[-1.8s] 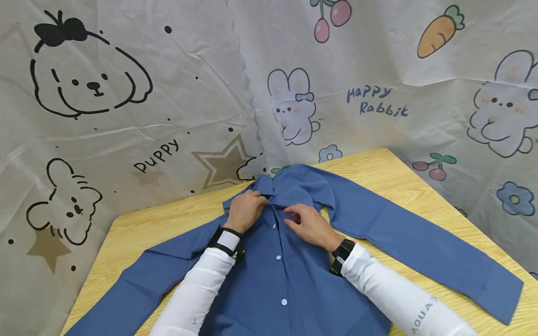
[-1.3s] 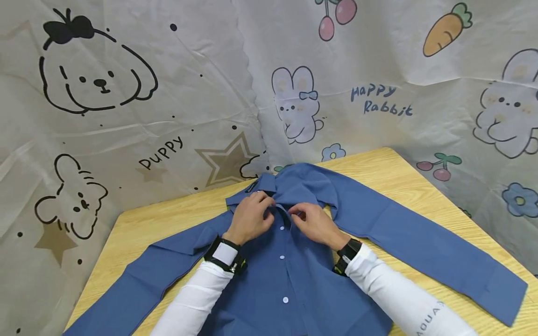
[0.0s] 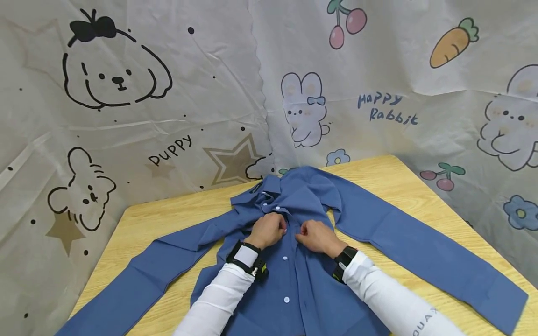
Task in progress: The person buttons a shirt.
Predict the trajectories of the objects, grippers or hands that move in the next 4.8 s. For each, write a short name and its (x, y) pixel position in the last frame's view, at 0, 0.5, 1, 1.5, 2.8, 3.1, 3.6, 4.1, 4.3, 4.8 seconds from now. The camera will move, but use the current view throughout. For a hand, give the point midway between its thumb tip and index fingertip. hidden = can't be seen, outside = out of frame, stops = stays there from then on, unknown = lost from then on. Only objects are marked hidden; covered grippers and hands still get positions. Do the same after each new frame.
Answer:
left hand: (279, 228) (277, 231) (269, 207) (273, 210) (282, 220) stops
right hand: (294, 235) (292, 235) (289, 214) (285, 211) (284, 219) (283, 221) (284, 223) (284, 223) stops

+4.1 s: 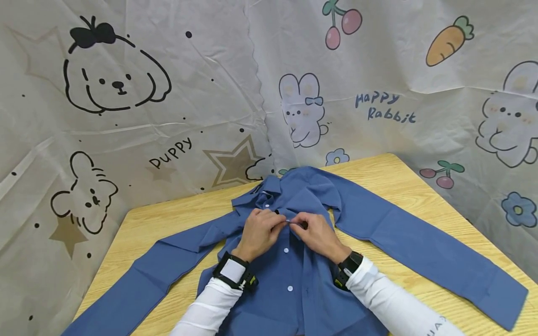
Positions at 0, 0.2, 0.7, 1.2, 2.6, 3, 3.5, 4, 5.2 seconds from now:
left hand: (280, 220) (279, 220) (280, 220) (278, 215) (280, 248) (279, 248) (278, 249) (279, 250) (274, 243)
right hand: (283, 223) (281, 220) (283, 219) (282, 217) (291, 253) (289, 261) (289, 262) (289, 264) (295, 263)

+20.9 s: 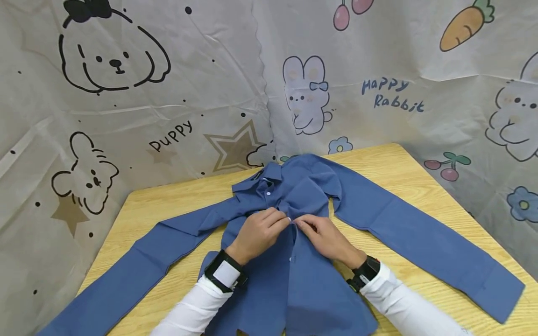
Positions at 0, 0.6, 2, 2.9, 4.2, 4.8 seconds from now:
left hand: (283, 219) (277, 220) (284, 220) (274, 242) (281, 260) (280, 263)
right hand: (288, 224) (287, 224) (281, 215) (296, 229) (290, 270) (291, 274)

